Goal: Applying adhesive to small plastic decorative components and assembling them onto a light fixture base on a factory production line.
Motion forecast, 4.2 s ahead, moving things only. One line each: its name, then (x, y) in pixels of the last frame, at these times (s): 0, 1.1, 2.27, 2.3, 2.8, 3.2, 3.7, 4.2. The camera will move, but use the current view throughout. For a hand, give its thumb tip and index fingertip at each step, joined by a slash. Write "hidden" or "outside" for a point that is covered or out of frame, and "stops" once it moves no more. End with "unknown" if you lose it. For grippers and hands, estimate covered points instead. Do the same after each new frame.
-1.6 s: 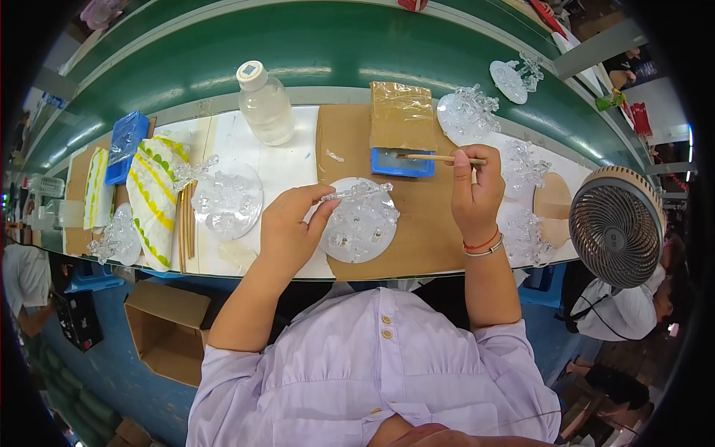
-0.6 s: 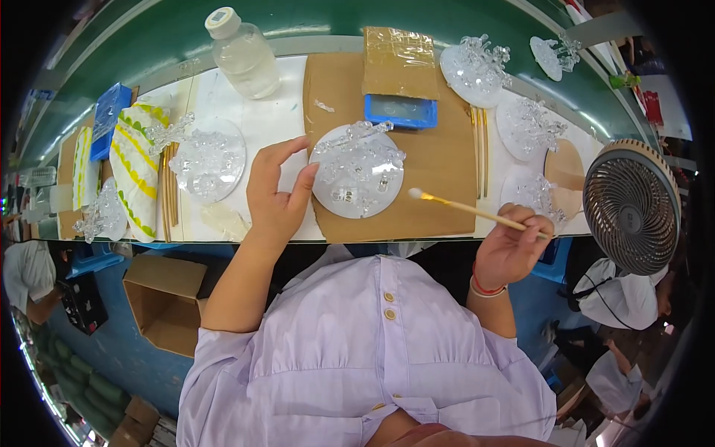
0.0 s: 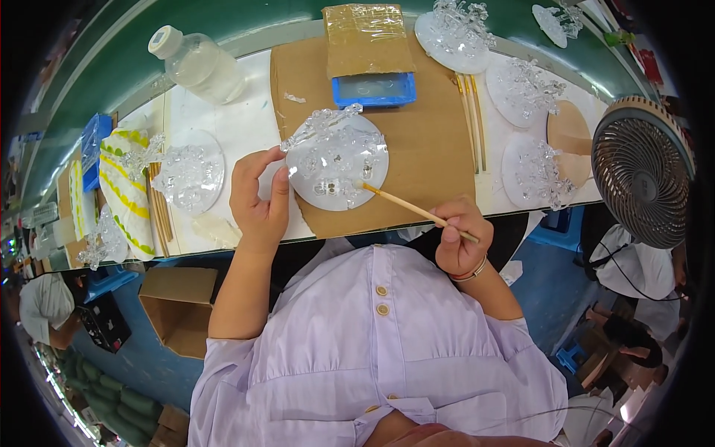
wooden-handled glue brush: (419, 210) (367, 190) (372, 175) (374, 173) (395, 163) (386, 165) (366, 176) (390, 194)
left hand: (283, 167)/(276, 150) (319, 175)/(313, 157) (322, 178)/(318, 159) (322, 178)/(318, 160) (321, 178)/(316, 159) (323, 178)/(317, 159) stops
right hand: (444, 230)/(450, 222) (388, 209)/(383, 205) (391, 195)/(389, 189) (393, 192)/(392, 186) (405, 156)/(417, 156) (396, 160)/(402, 161) (379, 194)/(371, 189) (404, 204)/(411, 201)

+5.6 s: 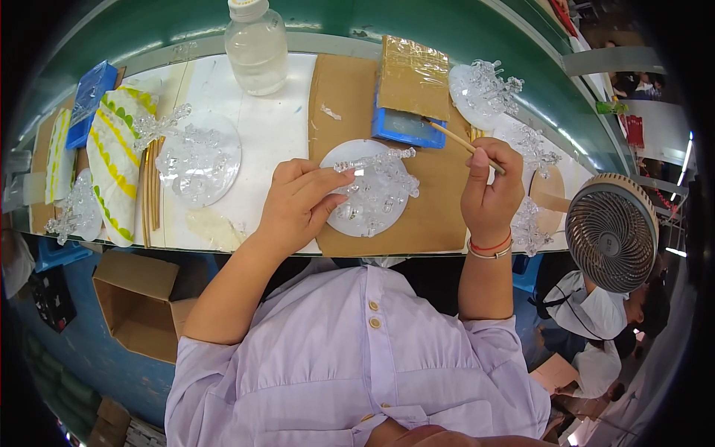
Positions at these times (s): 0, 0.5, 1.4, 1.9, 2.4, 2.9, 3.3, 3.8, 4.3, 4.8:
wooden-handled glue brush: (465, 144) (464, 147) (497, 179) (445, 230) (435, 230) (427, 225) (418, 215) (419, 213) (417, 205) (400, 217)
right hand: (478, 151)/(485, 147) (481, 159)/(487, 153) (547, 212)/(539, 207) (490, 249)/(485, 241) (470, 250)/(472, 243) (462, 241)/(465, 236) (453, 224)/(457, 220) (458, 222)/(461, 218) (459, 207)/(458, 207) (423, 226)/(432, 221)

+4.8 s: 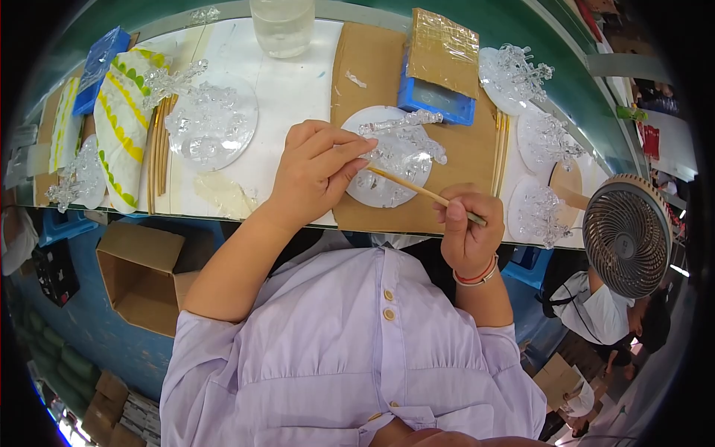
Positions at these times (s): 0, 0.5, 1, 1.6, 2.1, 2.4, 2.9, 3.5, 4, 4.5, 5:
wooden-handled glue brush: (425, 192) (387, 193) (402, 175) (420, 144) (438, 157) (431, 165) (422, 176) (443, 196) (451, 214) (468, 216) (456, 204)
left hand: (357, 161)/(372, 143) (362, 161)/(376, 145) (357, 164)/(372, 149) (355, 166)/(368, 148) (355, 165)/(367, 147) (351, 166)/(365, 149) (355, 166)/(368, 147) (352, 162)/(363, 145) stops
right hand: (448, 204)/(457, 199) (387, 229)/(400, 234) (399, 199)/(413, 190) (422, 155)/(434, 145) (440, 165)/(451, 157) (433, 199)/(445, 191) (424, 211)/(437, 212) (448, 203)/(460, 205) (459, 217)/(469, 219) (480, 218)/(488, 221) (466, 206)/(473, 210)

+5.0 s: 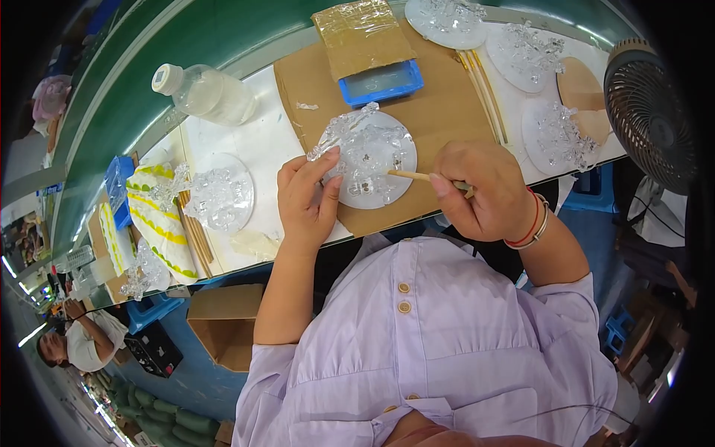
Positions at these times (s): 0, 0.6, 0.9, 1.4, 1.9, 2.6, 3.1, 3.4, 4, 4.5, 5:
wooden-handled glue brush: (426, 177) (415, 154) (426, 144) (418, 131) (456, 142) (448, 130) (457, 145) (461, 149) (459, 169) (478, 189) (497, 184)
left hand: (341, 177)/(336, 155) (341, 177)/(338, 157) (340, 178)/(336, 157) (340, 179)/(335, 159) (336, 179)/(331, 159) (330, 178)/(324, 161) (328, 179)/(323, 161) (326, 179)/(322, 161) (329, 176)/(325, 159) (338, 175)/(332, 159) (366, 190)/(349, 172)
right hand: (439, 173)/(445, 175) (422, 162)/(425, 149) (435, 145)/(443, 137) (423, 132)/(431, 121) (470, 152)/(472, 144) (451, 139)/(462, 126) (465, 153)/(472, 145) (471, 157)/(476, 150) (467, 177)/(473, 170) (494, 196)/(497, 190) (516, 197)/(517, 187)

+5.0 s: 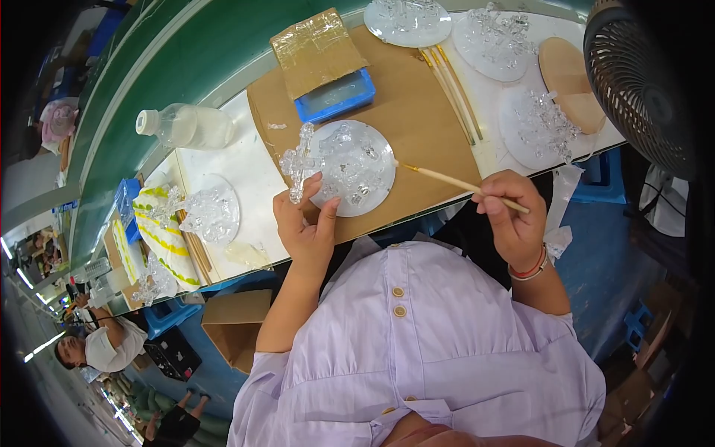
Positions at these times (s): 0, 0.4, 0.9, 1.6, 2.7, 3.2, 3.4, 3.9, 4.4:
wooden-handled glue brush: (464, 186) (443, 179) (444, 180) (446, 199) (437, 212) (437, 215) (438, 217) (435, 225) (477, 165)
left hand: (339, 200)/(319, 185) (342, 207)/(321, 188) (336, 209)/(318, 190) (333, 207)/(316, 188) (349, 210)/(329, 198) (337, 215)/(317, 200) (344, 213)/(329, 194) (342, 211)/(332, 197) (357, 195)/(350, 188)
right hand: (486, 199)/(486, 187) (464, 189)/(467, 184) (463, 191)/(465, 185) (462, 204)/(464, 202) (452, 220)/(453, 221) (452, 223)/(454, 224) (452, 227)/(452, 227) (450, 232)/(452, 234) (505, 185)/(506, 179)

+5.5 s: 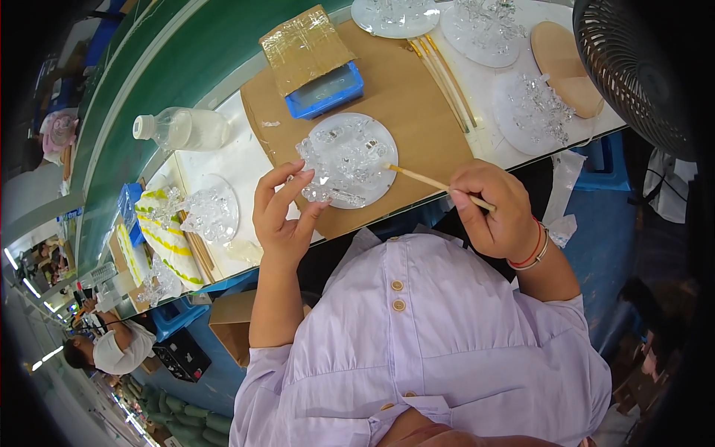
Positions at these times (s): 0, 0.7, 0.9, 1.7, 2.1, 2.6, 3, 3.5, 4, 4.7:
wooden-handled glue brush: (439, 186) (452, 152) (434, 151) (425, 168) (400, 70) (366, 69) (415, 139) (397, 143) (391, 141) (395, 170)
clear cross ornament on white round base: (347, 162) (338, 171) (338, 170) (338, 169) (321, 172) stops
left hand: (327, 199)/(310, 172) (329, 212)/(321, 199) (328, 212)/(320, 198) (334, 212)/(320, 201) (319, 209)/(307, 199) (321, 210)/(311, 199) (320, 211)/(308, 199) (321, 211)/(307, 200) stops
right hand: (455, 193)/(458, 191) (486, 148)/(485, 149) (456, 150)/(458, 146) (437, 168)/(440, 167) (417, 55)/(422, 57) (364, 59)/(381, 58) (435, 129)/(438, 129) (405, 136)/(411, 137) (399, 137)/(404, 138) (406, 173)/(412, 175)

